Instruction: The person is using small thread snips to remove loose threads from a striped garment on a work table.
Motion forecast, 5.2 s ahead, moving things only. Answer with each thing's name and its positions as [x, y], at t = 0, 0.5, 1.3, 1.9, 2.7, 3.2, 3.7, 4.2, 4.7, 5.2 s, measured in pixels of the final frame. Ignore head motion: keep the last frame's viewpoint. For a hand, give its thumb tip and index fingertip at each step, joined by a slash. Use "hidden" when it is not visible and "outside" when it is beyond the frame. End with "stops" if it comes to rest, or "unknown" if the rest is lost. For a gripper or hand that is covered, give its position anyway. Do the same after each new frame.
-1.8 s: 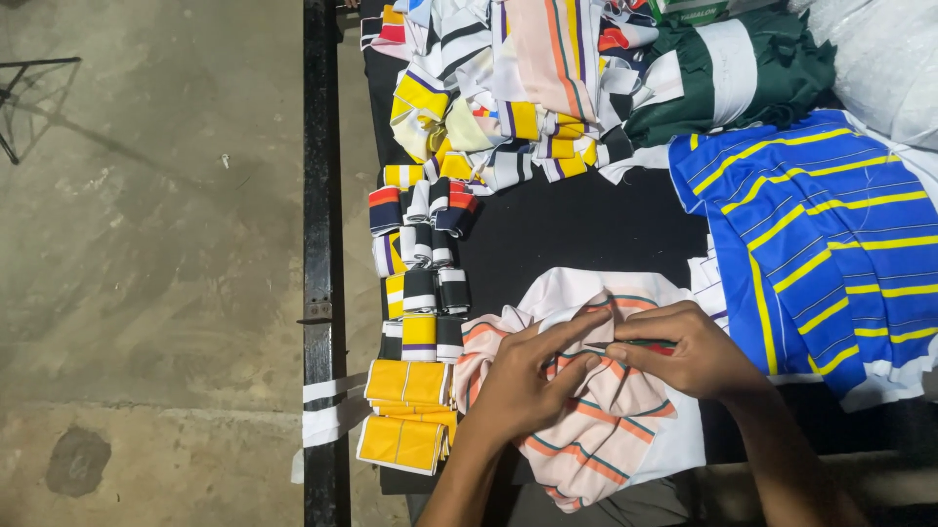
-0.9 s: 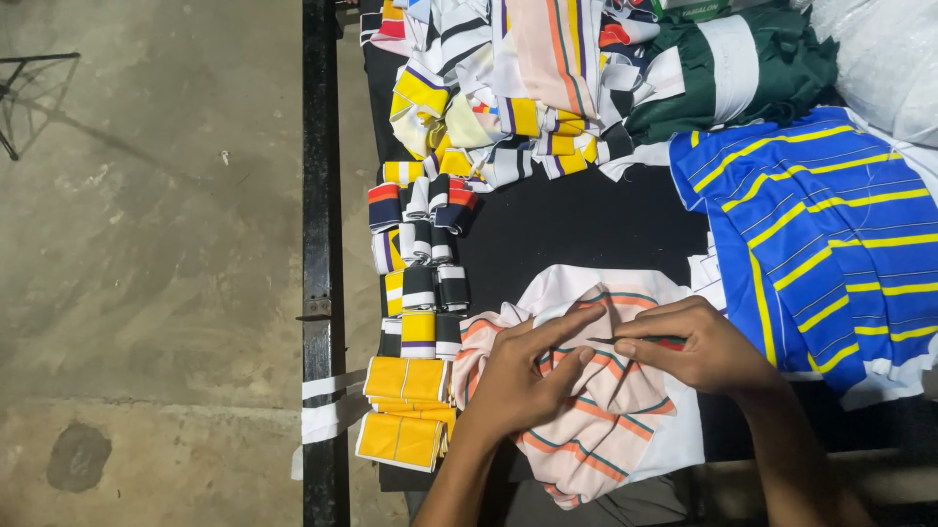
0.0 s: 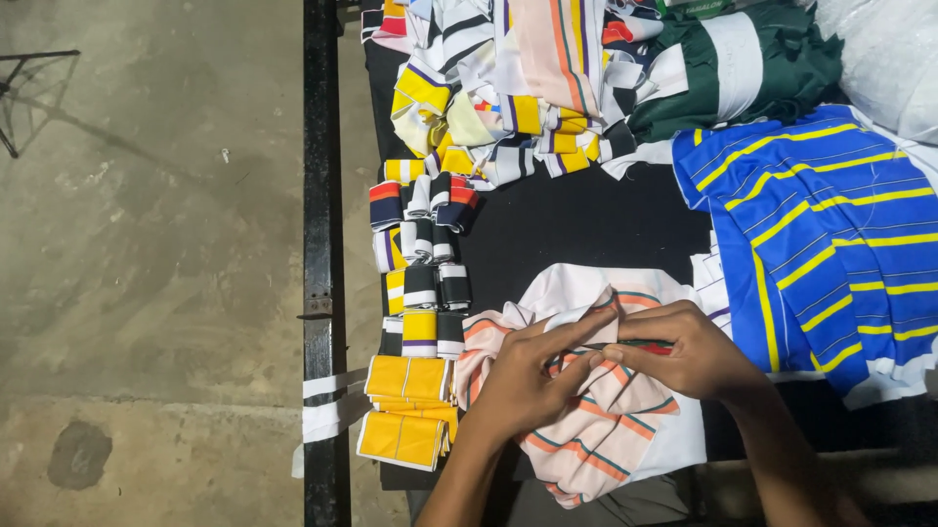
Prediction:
left hand: [592, 358]/[612, 309] [595, 359]/[607, 308] [570, 339]/[593, 316] [578, 353]/[597, 322] [589, 361]/[607, 327] [594, 361]/[609, 324] [587, 360]/[608, 321] [586, 349]/[607, 325] [583, 363]/[608, 326] [586, 363]/[611, 328]
right hand: [604, 353]/[635, 365] [608, 351]/[632, 367] [621, 346]/[610, 332] [625, 354]/[612, 335] [615, 352]/[600, 341] [611, 351]/[601, 346] [614, 350]/[603, 342] [616, 352]/[600, 336] [612, 357]/[616, 364] [610, 358]/[630, 369]

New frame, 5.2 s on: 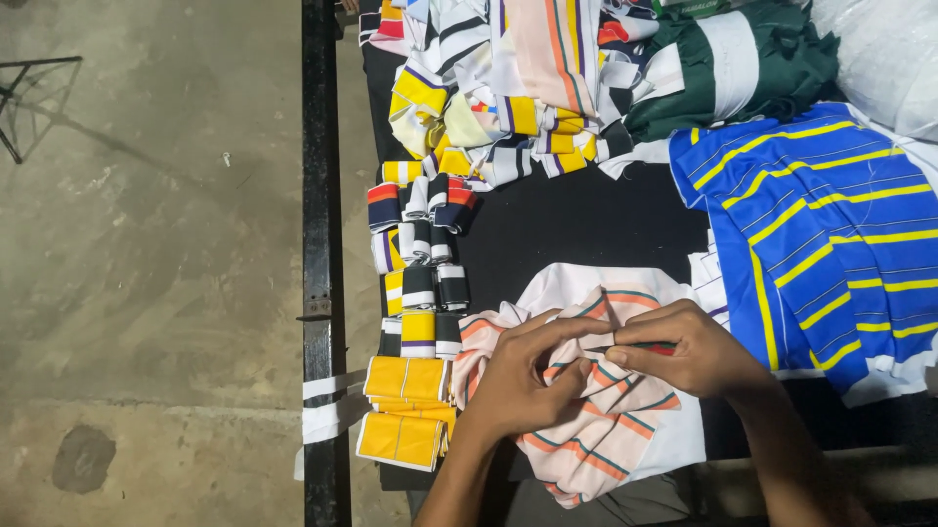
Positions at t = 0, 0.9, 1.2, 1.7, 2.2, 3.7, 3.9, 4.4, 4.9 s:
small red thread snips: [633, 348] [630, 352] [633, 351] [664, 345] [665, 357] [682, 337] [674, 335] [664, 330] [657, 335]
left hand: [583, 362]/[608, 327] [586, 367]/[612, 326] [584, 366]/[611, 320] [572, 372]/[603, 313] [578, 383]/[616, 349] [545, 337]/[596, 344] [590, 356]/[598, 333] [570, 343]/[596, 336] [586, 346]/[599, 337]
right hand: [607, 357]/[627, 368] [604, 361]/[610, 372] [608, 358]/[644, 375] [661, 350]/[633, 352] [667, 358]/[636, 346] [691, 339]/[661, 326] [680, 336]/[655, 325] [666, 332]/[646, 318] [649, 344]/[632, 323]

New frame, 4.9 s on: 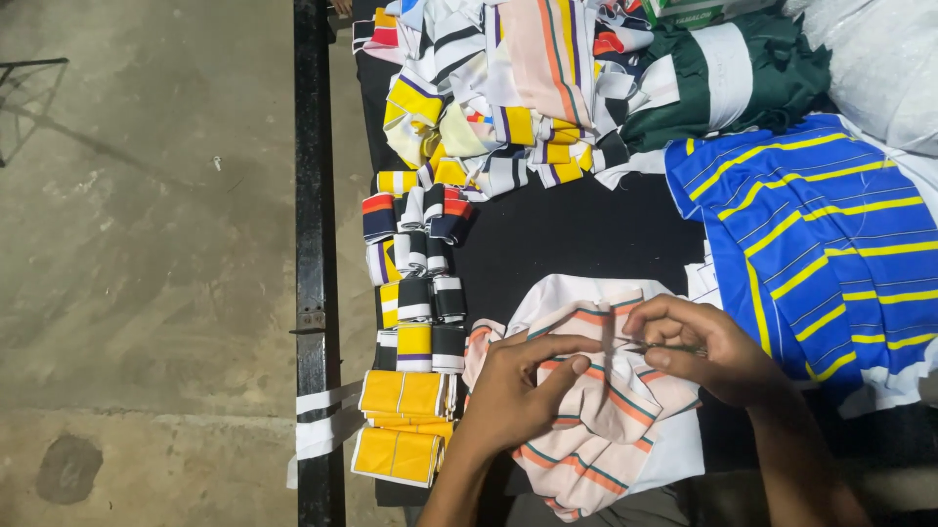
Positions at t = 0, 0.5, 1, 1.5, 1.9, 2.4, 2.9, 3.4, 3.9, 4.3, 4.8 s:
left hand: [585, 361]/[598, 351] [592, 358]/[596, 334] [602, 367]/[609, 344] [601, 360]/[610, 336] [604, 364]/[607, 336] [602, 362]/[607, 333] [604, 363]/[606, 336] [606, 366]/[608, 335] [606, 366]/[608, 336] [608, 370]/[610, 336] [594, 359]/[597, 331]
right hand: [648, 356]/[630, 334] [634, 362]/[617, 351] [625, 365]/[609, 347] [623, 361]/[608, 343] [620, 362]/[606, 346] [619, 361]/[602, 341] [621, 361]/[605, 343] [615, 363]/[602, 353] [616, 362]/[600, 350] [614, 363]/[607, 366] [617, 362]/[601, 346]

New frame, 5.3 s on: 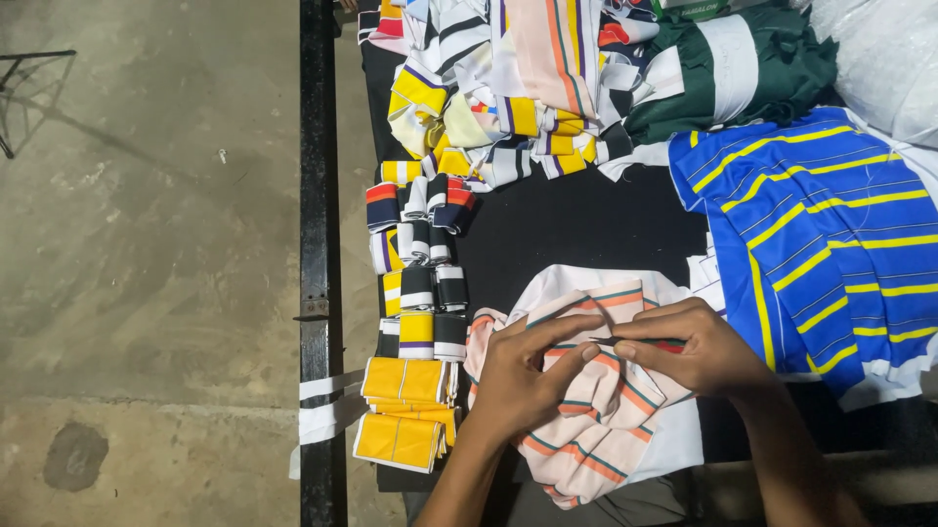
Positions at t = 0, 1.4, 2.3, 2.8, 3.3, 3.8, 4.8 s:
right hand: [618, 353]/[600, 334] [615, 351]/[602, 338] [610, 354]/[609, 361] [610, 353]/[612, 360] [607, 351]/[616, 366] [609, 351]/[606, 354] [605, 353]/[617, 365]

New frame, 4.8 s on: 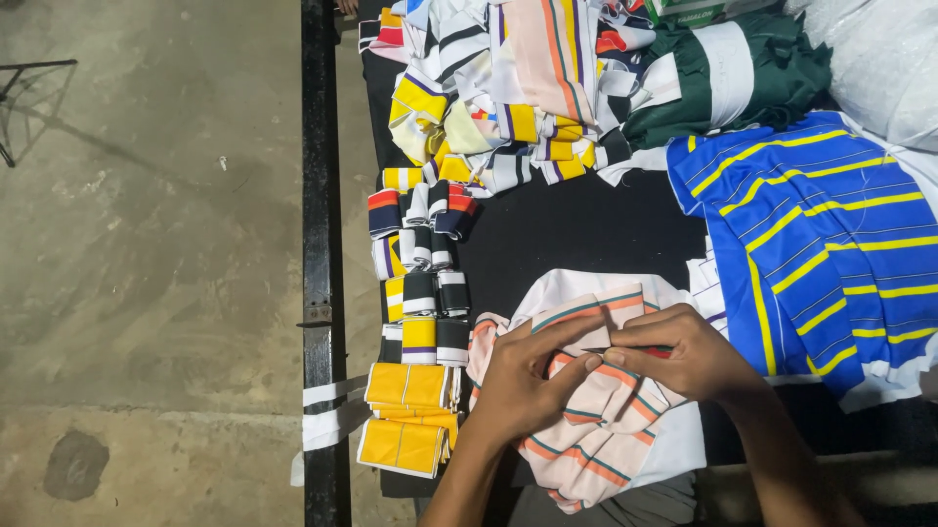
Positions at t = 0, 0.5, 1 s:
right hand: [606, 357]/[618, 368] [603, 359]/[608, 368] [614, 355]/[598, 338]

